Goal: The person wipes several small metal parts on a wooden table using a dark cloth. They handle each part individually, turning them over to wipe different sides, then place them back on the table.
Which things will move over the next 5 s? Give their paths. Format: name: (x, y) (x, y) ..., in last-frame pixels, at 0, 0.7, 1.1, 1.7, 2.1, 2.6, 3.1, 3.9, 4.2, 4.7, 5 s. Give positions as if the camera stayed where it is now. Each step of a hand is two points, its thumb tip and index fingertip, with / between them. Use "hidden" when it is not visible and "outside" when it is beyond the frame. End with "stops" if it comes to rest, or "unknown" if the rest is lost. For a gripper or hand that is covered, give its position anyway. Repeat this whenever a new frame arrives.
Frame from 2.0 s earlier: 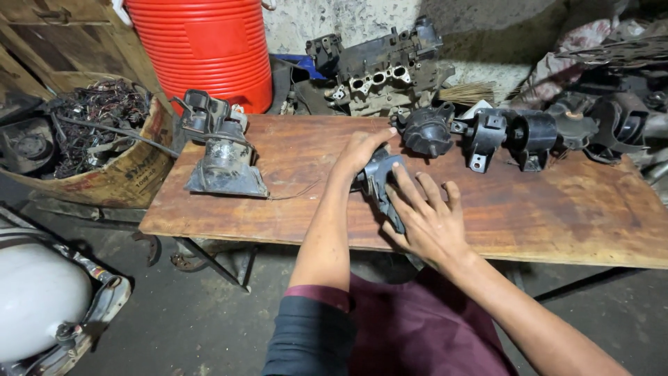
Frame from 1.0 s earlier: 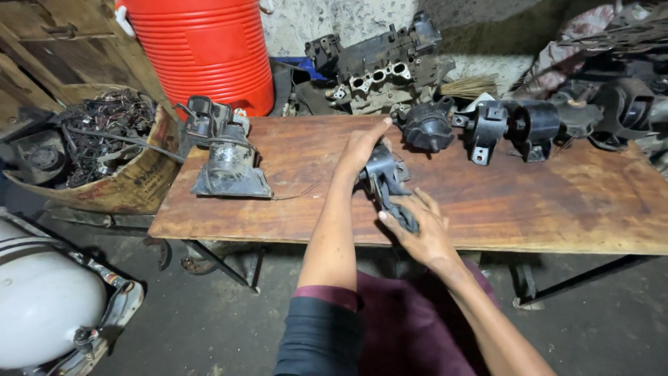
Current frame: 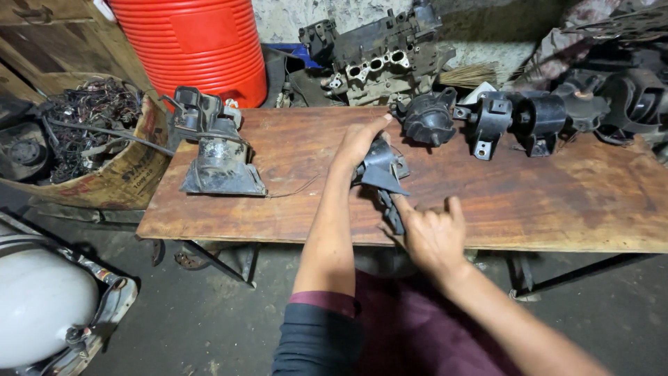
dark grey cloth: (391, 206) (385, 205) (378, 197) (380, 205) (378, 206) (377, 202) (434, 188) (388, 194) (377, 200) (382, 194) (388, 189)
left hand: (404, 121)/(398, 136) (391, 122)/(387, 136) (391, 126)/(386, 141) (388, 115)/(385, 135) (391, 113)/(388, 134) (387, 116)/(385, 135) (388, 119)/(384, 133) (382, 110)/(378, 128) (388, 112)/(385, 138) (390, 111)/(391, 136) (387, 110)/(391, 139)
right hand: (407, 226)/(394, 196) (366, 210)/(388, 182) (360, 201)/(382, 160) (370, 205)/(383, 179) (372, 202)/(383, 177) (367, 198)/(385, 188) (416, 180)/(434, 172) (376, 203)/(387, 180) (375, 216)/(383, 187) (376, 204)/(386, 175) (369, 196)/(391, 175)

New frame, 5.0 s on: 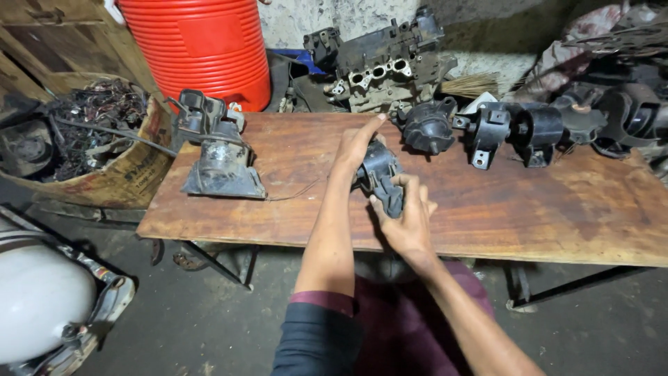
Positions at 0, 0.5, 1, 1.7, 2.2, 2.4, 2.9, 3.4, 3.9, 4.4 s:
dark grey cloth: (389, 195) (395, 200) (396, 204) (428, 212) (386, 217) (387, 218) (390, 216) (390, 211) (395, 221) (399, 223)
right hand: (371, 201)/(393, 182) (383, 201)/(399, 186) (377, 204)/(393, 189) (422, 218)/(428, 200) (400, 249)/(388, 203) (390, 251)/(380, 213) (387, 252)/(391, 221) (380, 250)/(394, 215) (381, 227)/(392, 215) (382, 232)/(393, 220)

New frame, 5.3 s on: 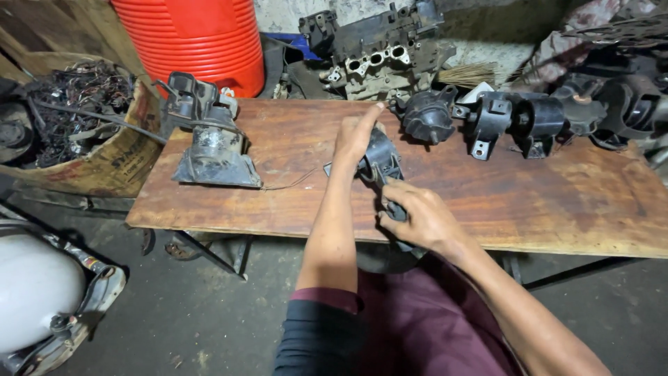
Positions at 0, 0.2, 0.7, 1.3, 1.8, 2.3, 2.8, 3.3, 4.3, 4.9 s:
dark grey cloth: (398, 216) (399, 225) (402, 225) (384, 232) (429, 219) (433, 211) (418, 196) (391, 209) (409, 199) (410, 182)
left hand: (387, 106)/(389, 134) (385, 104)/(390, 133) (385, 104)/(388, 132) (386, 104)/(388, 134) (386, 104)/(388, 131) (386, 104)/(387, 130) (387, 105)/(389, 131) (380, 102)/(387, 130) (410, 78)/(376, 116) (412, 120)/(392, 121)
right hand: (381, 218)/(383, 202) (383, 214)/(396, 210) (407, 224)/(410, 213) (389, 226)/(395, 218) (447, 207)/(455, 199) (448, 199)/(457, 173) (426, 192)/(431, 160) (393, 194)/(399, 176) (419, 164)/(415, 170) (421, 149)/(419, 160)

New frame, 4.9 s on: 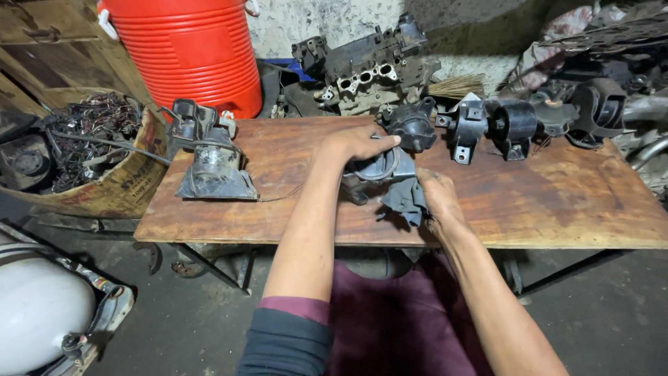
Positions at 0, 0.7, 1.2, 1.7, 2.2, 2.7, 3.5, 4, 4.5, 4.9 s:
black metal engine mount with round bushing: (376, 169) (375, 173) (361, 173) (361, 175) (357, 175) (361, 173) (359, 168) (373, 158) (372, 165) (363, 167)
dark grey cloth: (404, 200) (401, 157) (383, 136) (383, 148) (381, 152) (383, 136) (387, 207) (405, 176) (387, 154) (385, 160)
left hand: (399, 140)/(382, 142) (395, 130)/(378, 143) (378, 127)/(366, 138) (376, 127)/(370, 128) (370, 132)/(367, 128) (374, 135)/(372, 127) (362, 131)/(356, 129) (369, 124)/(374, 119) (371, 130)/(374, 140) (345, 121)/(359, 137)
right hand: (411, 167)/(411, 177) (378, 195)/(405, 167) (379, 194)/(388, 146) (384, 203)/(392, 163) (393, 191)/(392, 164) (397, 172)/(388, 147) (395, 175)/(385, 176) (376, 175)/(397, 150) (382, 201)/(379, 172) (371, 206)/(372, 172)

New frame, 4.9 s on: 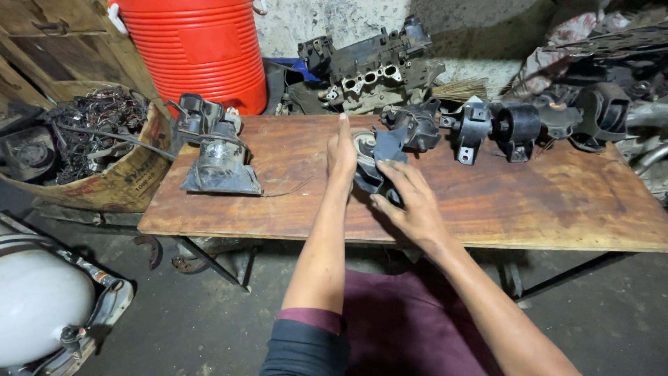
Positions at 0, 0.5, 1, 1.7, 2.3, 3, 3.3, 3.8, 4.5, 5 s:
black metal engine mount with round bushing: (368, 159) (386, 158) (379, 155) (387, 156) (375, 157) (382, 162) (377, 160) (380, 173) (374, 185) (373, 190)
dark grey cloth: (389, 153) (382, 179) (383, 178) (393, 181) (382, 183) (368, 180) (385, 188) (413, 211) (399, 195) (397, 183)
left hand: (352, 113)/(364, 130) (380, 116)/(387, 135) (363, 113)/(370, 128) (381, 113)/(387, 134) (375, 118)/(382, 135) (374, 117)/(383, 138) (366, 116)/(379, 136) (362, 125)/(381, 144) (335, 153)/(339, 174) (399, 151)/(395, 132)
right hand: (375, 197)/(377, 164) (371, 209)/(372, 156) (374, 221)/(376, 166) (378, 223)/(386, 168) (373, 231)/(373, 178) (357, 217)/(362, 162) (371, 232)/(378, 182) (431, 178)/(429, 177) (378, 157)/(374, 152) (381, 172)/(380, 146)

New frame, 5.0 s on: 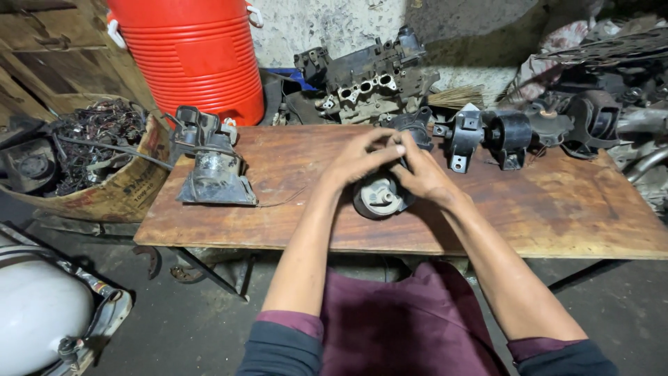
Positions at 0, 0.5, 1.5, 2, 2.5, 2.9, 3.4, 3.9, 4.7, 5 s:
black metal engine mount with round bushing: (380, 191) (382, 194) (383, 196) (385, 199) (387, 206) stops
left hand: (406, 153)/(400, 135) (392, 153)/(393, 159) (396, 163)/(390, 164) (391, 159)/(386, 168) (391, 160)/(386, 175) (393, 159)/(385, 173) (393, 160)/(388, 175) (392, 162)/(389, 173) (391, 162)/(383, 176) (386, 162)/(383, 175)
right hand: (387, 174)/(386, 148) (427, 156)/(430, 147) (394, 184)/(387, 176) (406, 197)/(393, 186) (406, 213)/(401, 200) (409, 203)/(404, 193) (409, 211)/(400, 195) (408, 214)/(407, 203) (402, 199)/(399, 192) (403, 213)/(397, 199)

